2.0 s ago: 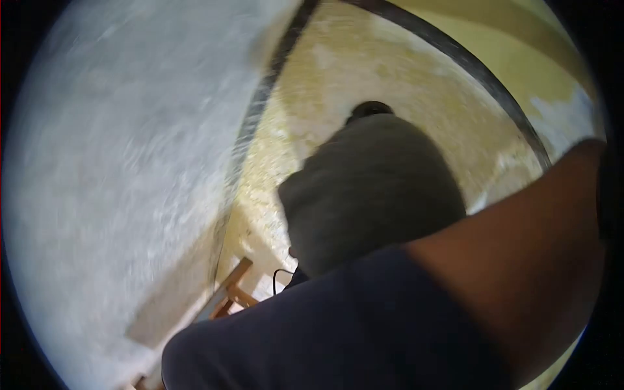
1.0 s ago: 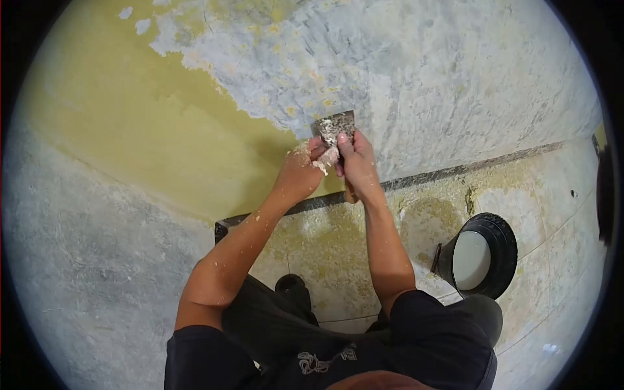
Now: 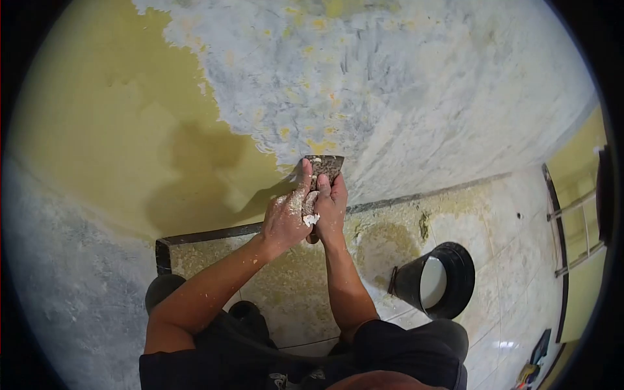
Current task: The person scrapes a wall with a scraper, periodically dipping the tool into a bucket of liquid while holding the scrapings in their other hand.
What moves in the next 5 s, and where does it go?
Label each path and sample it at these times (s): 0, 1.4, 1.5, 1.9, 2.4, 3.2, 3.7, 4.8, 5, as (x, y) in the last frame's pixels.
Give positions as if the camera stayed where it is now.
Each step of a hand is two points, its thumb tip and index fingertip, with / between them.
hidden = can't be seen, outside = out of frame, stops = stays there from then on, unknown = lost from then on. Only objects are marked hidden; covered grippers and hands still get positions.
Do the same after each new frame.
metal scraper with wooden handle: (321, 175) (321, 175) (320, 176) (323, 175) (327, 166) (319, 173) (325, 175) (334, 164) (334, 168)
left hand: (317, 203)/(303, 161) (318, 171)/(325, 180) (310, 170)/(318, 175) (312, 167)/(319, 176) (313, 158)/(321, 167) (312, 173)/(305, 175) (321, 177)/(310, 179) (329, 162)/(320, 168) (333, 165)/(322, 168)
right hand: (321, 175)/(317, 168) (319, 177)/(316, 175) (319, 178)/(316, 175) (321, 177)/(316, 170) (324, 169)/(319, 162) (318, 173)/(309, 170) (323, 175)/(315, 171) (334, 163)/(325, 160) (334, 165)/(324, 162)

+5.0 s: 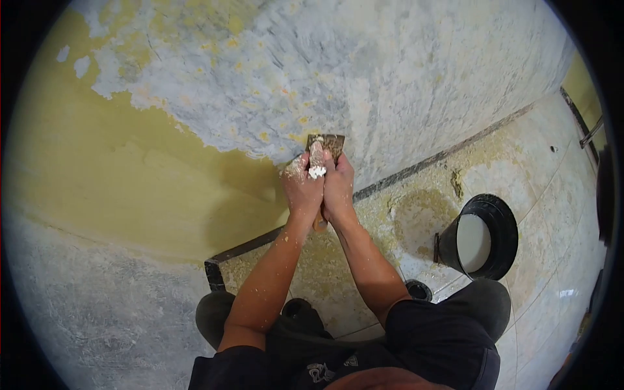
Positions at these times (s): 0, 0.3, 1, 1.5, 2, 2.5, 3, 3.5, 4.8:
metal scraper with wooden handle: (327, 151) (326, 154) (321, 156) (313, 184) (312, 180) (308, 168) (317, 171) (310, 178) (286, 182)
left hand: (322, 150)/(317, 155) (322, 154)/(318, 161) (313, 156)/(310, 167) (307, 188)/(306, 194) (305, 182)/(308, 185) (297, 172)/(304, 177) (298, 172)/(312, 174) (295, 180)/(306, 178) (277, 180)/(286, 181)
right hand: (325, 149)/(316, 149) (326, 152)/(318, 153) (318, 155)/(313, 155) (310, 184)/(307, 182) (310, 179)/(310, 179) (306, 171)/(306, 169) (312, 171)/(314, 172) (302, 178)/(312, 180) (289, 177)/(292, 186)

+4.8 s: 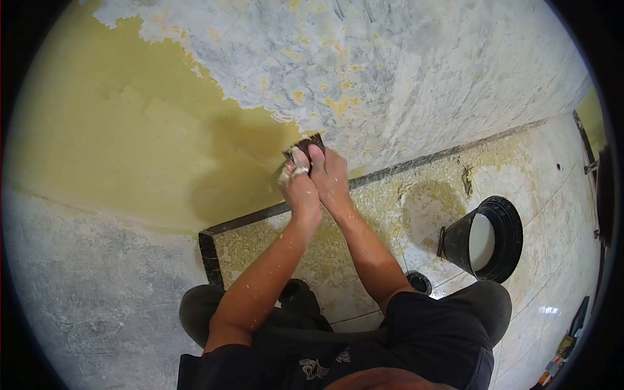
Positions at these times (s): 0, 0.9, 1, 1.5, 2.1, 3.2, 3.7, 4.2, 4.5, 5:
metal scraper with wooden handle: (307, 153) (307, 155) (306, 153) (305, 153) (308, 161) (299, 147) (355, 169) (343, 156) (334, 152) (333, 151)
left hand: (297, 151)/(306, 152) (299, 156)/(307, 158) (298, 154)/(307, 157) (296, 153)/(305, 159) (297, 156)/(305, 162) (291, 149)/(302, 150) (337, 148)/(354, 148) (328, 148)/(335, 164) (321, 149)/(325, 164) (323, 147)/(324, 163)
right hand: (313, 148)/(312, 159) (313, 148)/(310, 169) (313, 147)/(308, 168) (312, 147)/(308, 169) (314, 151)/(311, 169) (309, 141)/(311, 162) (363, 151)/(347, 165) (337, 150)/(336, 151) (331, 143)/(332, 149) (331, 142)/(331, 146)

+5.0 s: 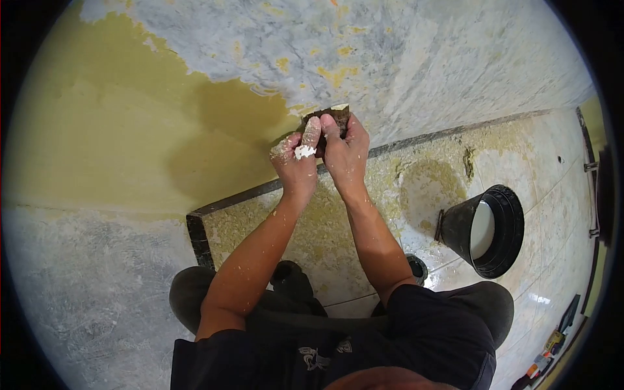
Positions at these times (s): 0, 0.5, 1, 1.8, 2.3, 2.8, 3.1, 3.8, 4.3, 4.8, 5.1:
metal scraper with wooden handle: (327, 129) (323, 119) (333, 126) (336, 126) (336, 123) (336, 123) (333, 122) (334, 123) (336, 118) (337, 113) (340, 118)
left hand: (315, 124)/(316, 142) (312, 119)/(312, 134) (316, 121)/(322, 138) (318, 119)/(325, 135) (320, 117)/(324, 131) (317, 115)/(326, 119) (315, 119)/(325, 117) (313, 116)/(321, 116) (318, 116)/(327, 117) (318, 110)/(328, 111) (320, 115)/(328, 117)
right hand: (325, 118)/(325, 122) (321, 111)/(320, 118) (330, 114)/(331, 117) (332, 114)/(336, 117) (332, 111)/(334, 115) (331, 115)/(336, 119) (329, 116)/(334, 120) (330, 113)/(335, 117) (333, 112)/(336, 116) (334, 106)/(337, 109) (336, 112)/(340, 113)

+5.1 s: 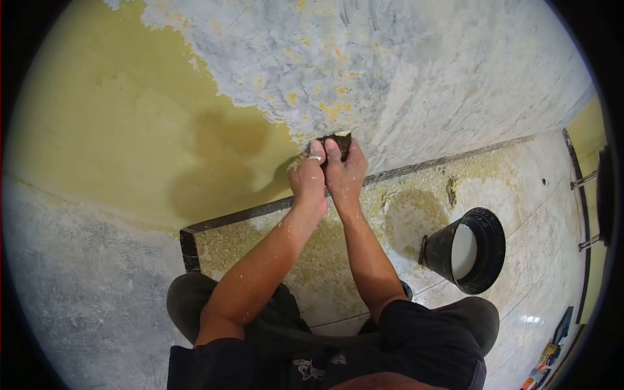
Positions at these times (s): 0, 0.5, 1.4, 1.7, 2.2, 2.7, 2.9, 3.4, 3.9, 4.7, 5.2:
metal scraper with wooden handle: (333, 147) (326, 146) (319, 144) (322, 146) (326, 142) (327, 143) (330, 147) (326, 144) (334, 147) (334, 146) (323, 125)
left hand: (317, 144)/(323, 146) (309, 141)/(318, 142) (301, 140)/(307, 142) (307, 144)/(315, 146) (309, 139)/(312, 141) (308, 137)/(315, 140) (308, 139)/(316, 144) (310, 141)/(318, 143) (313, 139)/(323, 142) (318, 141)/(324, 146) (303, 118)/(311, 120)
right hand: (331, 142)/(334, 143) (323, 139)/(326, 142) (316, 140)/(322, 143) (319, 142)/(323, 144) (324, 138)/(329, 139) (323, 136)/(326, 138) (325, 138)/(328, 140) (328, 141)/(331, 143) (332, 137)/(334, 140) (329, 139)/(332, 140) (318, 115)/(321, 119)

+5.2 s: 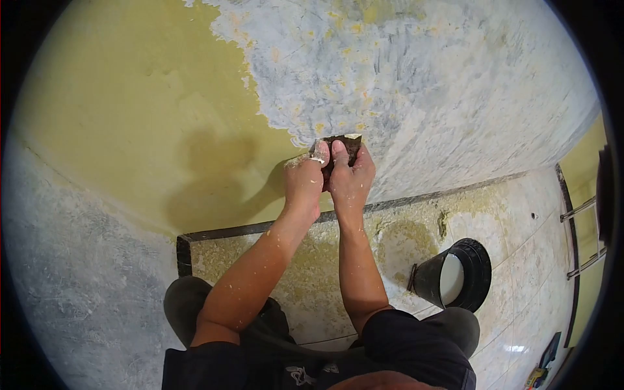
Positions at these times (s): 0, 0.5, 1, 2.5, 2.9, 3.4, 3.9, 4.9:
metal scraper with wooden handle: (339, 154) (341, 139) (345, 143) (325, 155) (325, 160) (326, 194) (331, 202) (339, 198)
left hand: (323, 146)/(329, 149) (323, 131)/(327, 139) (328, 136)/(333, 142) (306, 150)/(313, 151) (308, 151)/(309, 153) (312, 186)/(312, 192) (319, 195)/(324, 201) (326, 195)/(331, 198)
right hand: (337, 145)/(338, 149) (341, 133)/(344, 135) (346, 134)/(348, 138) (322, 149)/(325, 153) (324, 152)/(325, 155) (324, 187)/(328, 189) (332, 199)/(329, 196) (334, 195)/(340, 199)

